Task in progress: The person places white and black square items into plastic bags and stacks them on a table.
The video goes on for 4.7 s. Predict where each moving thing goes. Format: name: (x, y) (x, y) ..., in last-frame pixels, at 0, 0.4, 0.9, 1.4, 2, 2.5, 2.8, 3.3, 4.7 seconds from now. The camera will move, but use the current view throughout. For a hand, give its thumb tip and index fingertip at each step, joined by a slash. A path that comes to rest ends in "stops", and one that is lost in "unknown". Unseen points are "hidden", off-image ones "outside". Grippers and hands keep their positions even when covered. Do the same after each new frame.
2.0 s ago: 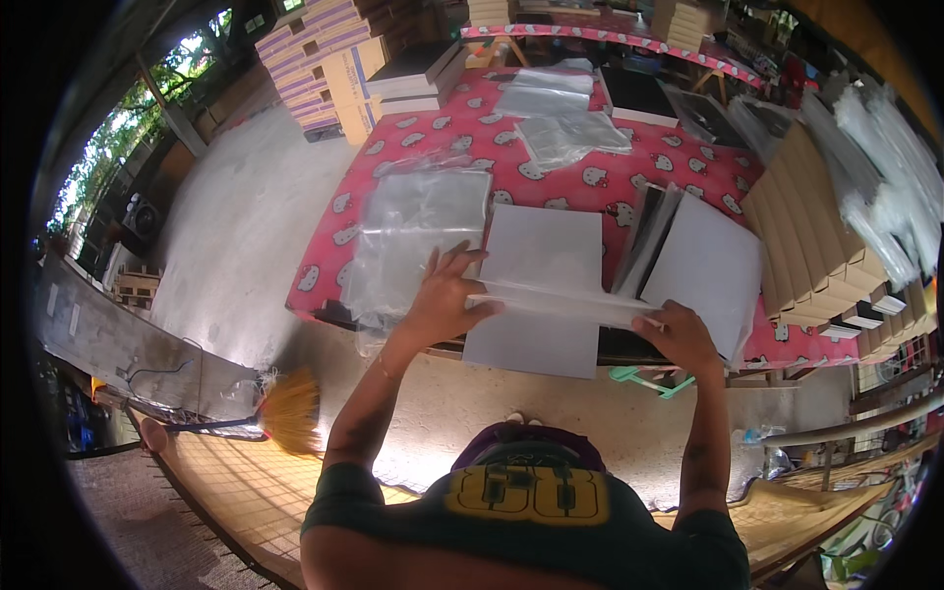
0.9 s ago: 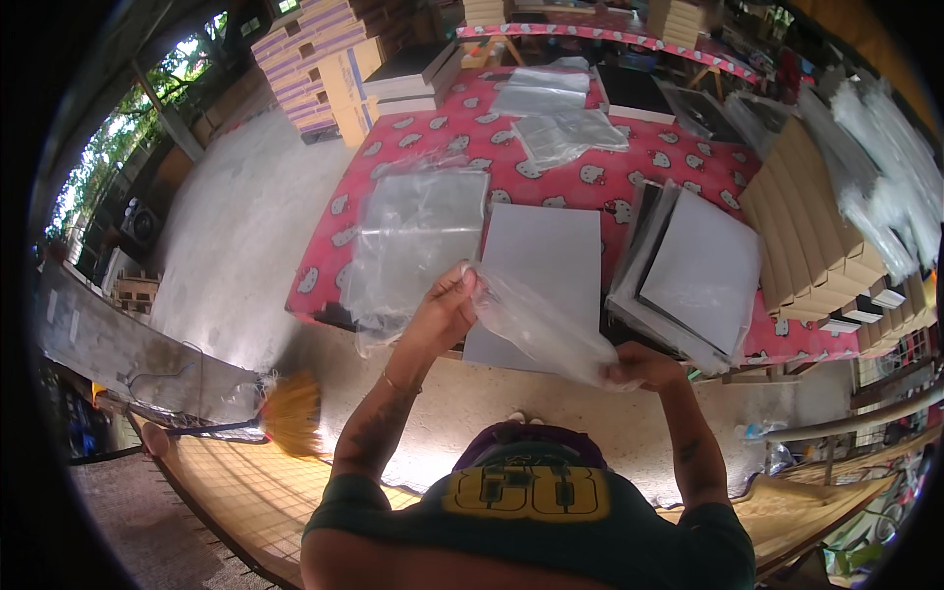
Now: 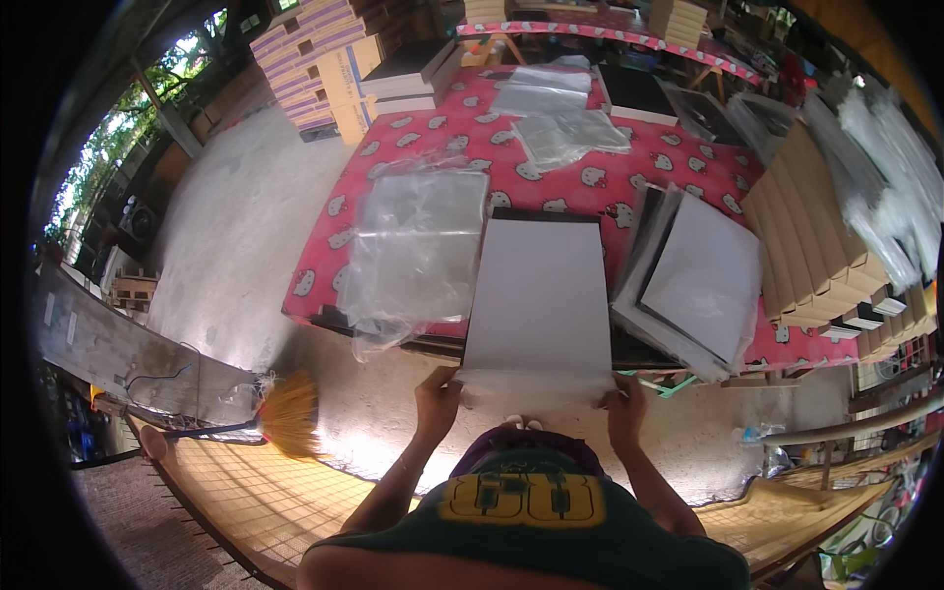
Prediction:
black and white rectangular board: (540, 299) (532, 296) (550, 216) (584, 157) (733, 265) (714, 282) stops
clear plastic bag: (534, 389) (526, 295) (546, 217) (584, 154) (733, 266) (714, 282) stops
clear plastic bag: hidden hidden hidden hidden hidden (450, 274) (543, 300) (563, 316) (548, 339)
left hand: (462, 381)/(464, 364) (384, 282)/(400, 251) (463, 297)/(467, 286) (518, 200)/(519, 199) (502, 303)/(503, 282) (464, 270)/(466, 258) (547, 284)/(533, 290) (544, 274)/(535, 276) (490, 299)/(506, 312)
right hand: (611, 391)/(611, 375) (696, 305)/(676, 265) (618, 289)/(614, 293) (660, 284)/(646, 274) (754, 318)/(755, 310) (687, 315)/(699, 304) (622, 291)/(616, 285) (606, 308)/(600, 309) (634, 347)/(612, 346)

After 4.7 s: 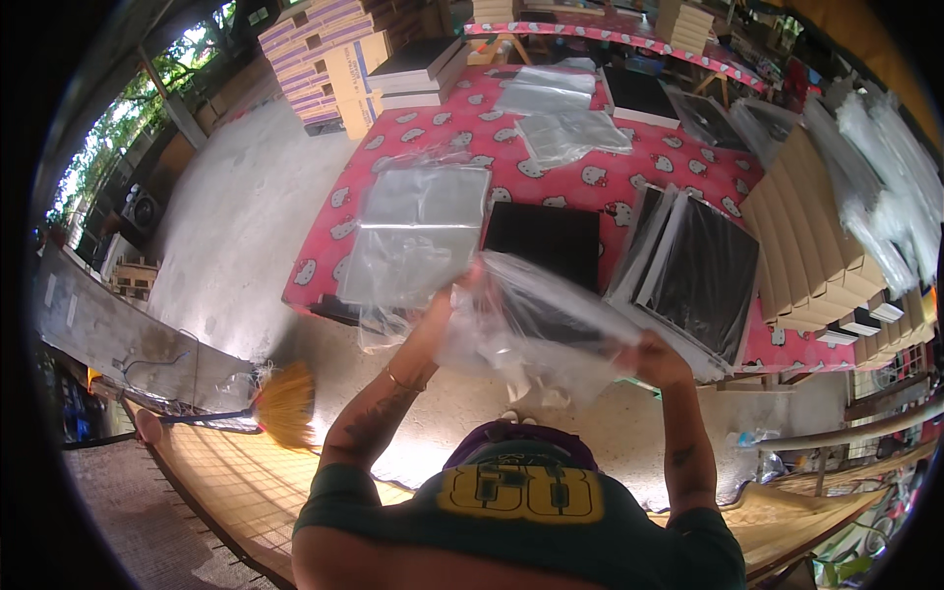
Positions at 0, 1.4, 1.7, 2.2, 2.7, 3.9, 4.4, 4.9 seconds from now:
black and white rectangular board: (541, 263) (541, 263) (524, 274) (533, 263) (559, 287) (630, 181) (713, 242) (708, 276)
clear plastic bag: (543, 327) (526, 385) (526, 378) (542, 280) (561, 288) (631, 181) (711, 242) (707, 276)
left hand: (486, 285)/(502, 299) (463, 367)/(465, 358) (458, 368)/(457, 342) (391, 253)/(417, 236) (473, 290)/(474, 268) (574, 290)/(576, 280) (642, 277)/(649, 273) (635, 300)/(639, 293)
right hand: (627, 339)/(606, 339) (596, 397)/(601, 367) (592, 392)/(596, 366) (677, 285)/(664, 255) (615, 307)/(606, 299) (697, 281)/(683, 265) (753, 320)/(753, 320) (717, 363)/(731, 359)

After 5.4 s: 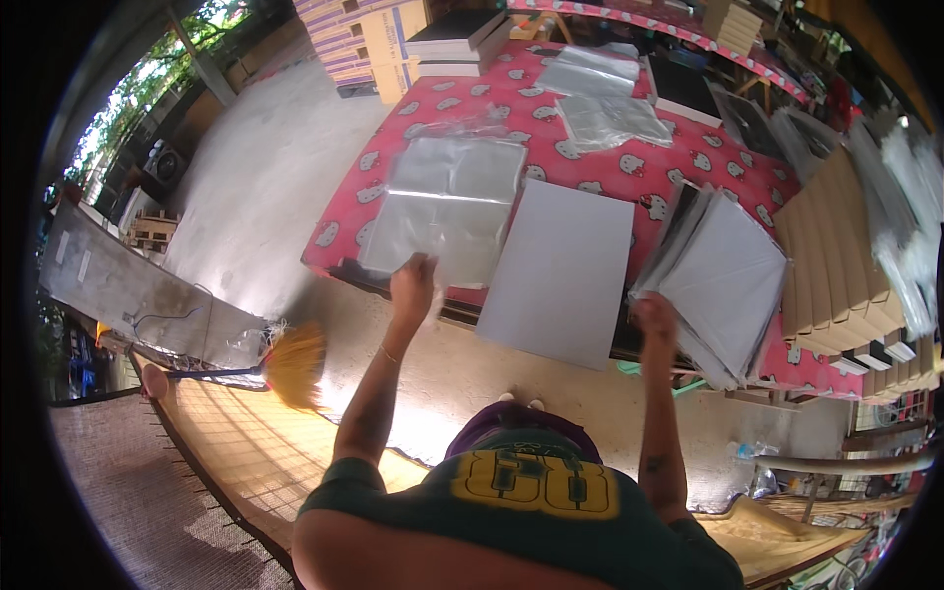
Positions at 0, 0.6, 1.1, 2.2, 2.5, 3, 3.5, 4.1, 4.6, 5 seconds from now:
clear plastic bag: (423, 292) (498, 262) (480, 284) (489, 293) (464, 302) (531, 266) (516, 311) (481, 341) (510, 356) (527, 367)
left hand: (431, 261)/(428, 264) (524, 272)/(498, 253) (478, 262)/(480, 254) (449, 286)/(454, 286) (470, 301)/(474, 304) (482, 239)/(495, 204) (459, 325)/(467, 310) (461, 290)/(479, 297) (451, 326)/(459, 322) (472, 348)/(477, 325)
right hand: (648, 307)/(646, 295) (547, 268)/(537, 261) (547, 299)/(541, 290) (587, 300)/(584, 299) (538, 311)/(540, 292) (647, 298)/(646, 282) (647, 329)/(633, 313) (604, 385)/(599, 396) (595, 403)/(588, 385) (597, 390)/(611, 363)

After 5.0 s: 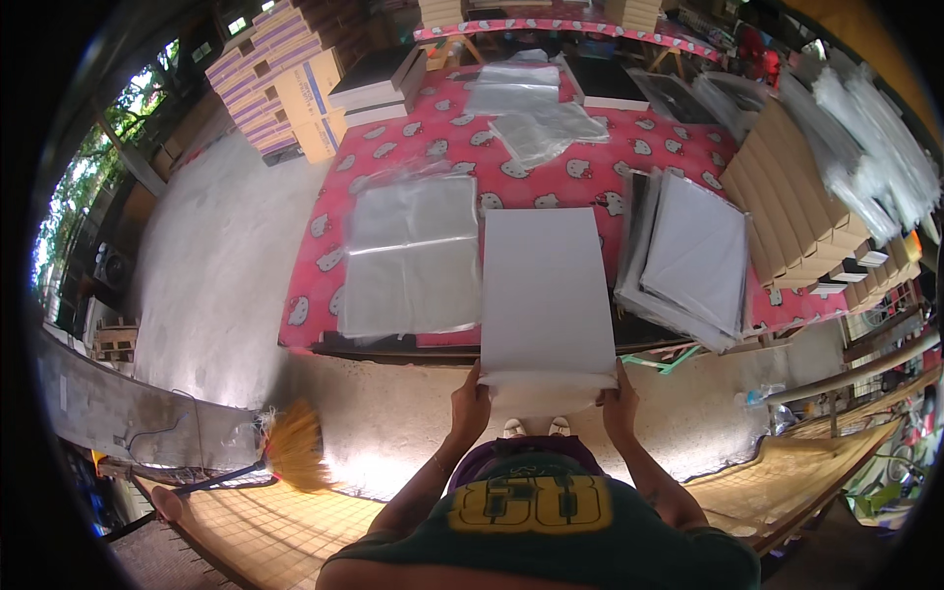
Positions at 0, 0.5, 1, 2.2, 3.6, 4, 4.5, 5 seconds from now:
black and white rectangular board: (546, 291) (614, 354) (550, 213) (699, 259) stops
clear plastic bag: (547, 389) (649, 356) (547, 208) (699, 259) stops
clear plastic bag: hidden hidden hidden (427, 253) (534, 312) (558, 347) (593, 332) (591, 331)
left hand: (482, 386)/(480, 363) (403, 324)/(419, 291) (469, 281)/(471, 279) (460, 281)/(464, 285) (485, 290)/(487, 288) (531, 338)/(539, 322) (497, 355)/(512, 333) (500, 340)/(511, 348)
right hand: (611, 390)/(617, 361) (699, 340)/(680, 303) (612, 285)/(604, 281) (508, 328)/(498, 325) (616, 309)/(604, 276) (559, 384)/(550, 364) (676, 323)/(655, 328) (662, 322)/(651, 317)

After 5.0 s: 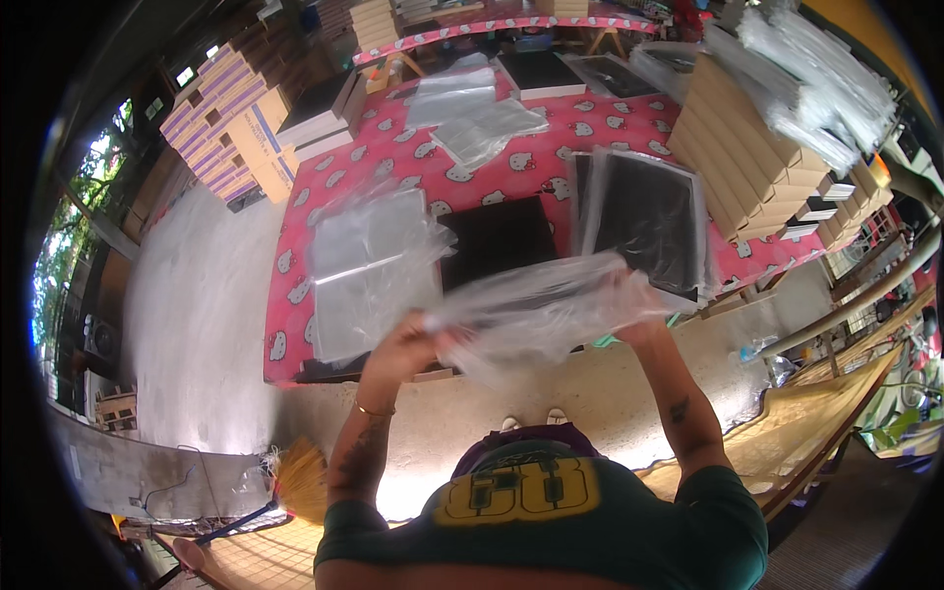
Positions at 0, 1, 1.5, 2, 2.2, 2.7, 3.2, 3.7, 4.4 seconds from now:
black and white rectangular board: (499, 248) (506, 280) (501, 286) (491, 290) (482, 214) (494, 199) (609, 192) (626, 215) (626, 215)
clear plastic bag: (531, 313) (526, 379) (516, 385) (490, 301) (478, 203) (494, 199) (609, 192) (626, 215) (626, 215)
clear plastic bag: hidden hidden hidden hidden hidden hidden hidden (382, 311) (489, 330)
left hand: (446, 338)/(461, 344) (457, 389)/(456, 364) (450, 390)/(448, 370) (352, 304)/(361, 274) (379, 257)/(385, 239) (435, 247)/(432, 249) (490, 283)/(491, 282) (400, 297)/(400, 305) (448, 308)/(450, 305)
right hand: (613, 293)/(601, 290) (597, 362)/(591, 333) (589, 369)/(584, 346) (645, 258)/(613, 220) (594, 211)/(581, 203) (573, 254)/(569, 256) (667, 252)/(678, 251) (564, 287)/(562, 290) (541, 286)/(529, 279)

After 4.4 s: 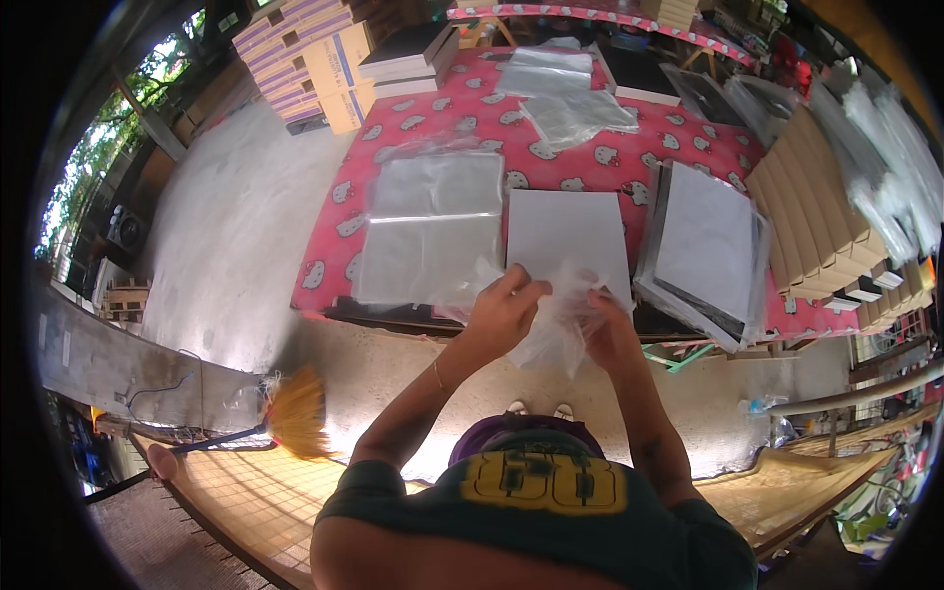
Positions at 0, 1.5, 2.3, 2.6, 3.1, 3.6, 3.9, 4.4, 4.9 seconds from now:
black and white rectangular board: (568, 248) (568, 248) (572, 271) (576, 284) (569, 253) (544, 208) (656, 194) (701, 245) (716, 252)
clear plastic bag: (553, 314) (578, 367) (565, 368) (567, 374) (568, 269) (544, 208) (655, 194) (700, 245) (716, 252)
clear plastic bag: hidden hidden hidden hidden hidden hidden (439, 227) (439, 229) (457, 215)
left hand: (518, 282)/(521, 279) (522, 290)/(546, 310) (497, 359)/(498, 333) (491, 361)/(494, 348) (418, 254)/(434, 218) (488, 297)/(486, 293) (578, 270)/(582, 270) (444, 290)/(442, 285) (429, 245)/(431, 242)
right hand: (617, 286)/(605, 276) (659, 367)/(647, 372) (627, 366)/(631, 346) (644, 368)/(644, 357) (713, 276)/(703, 231) (619, 288)/(618, 281) (705, 281)/(708, 269) (739, 314)/(744, 308) (656, 316)/(654, 307)

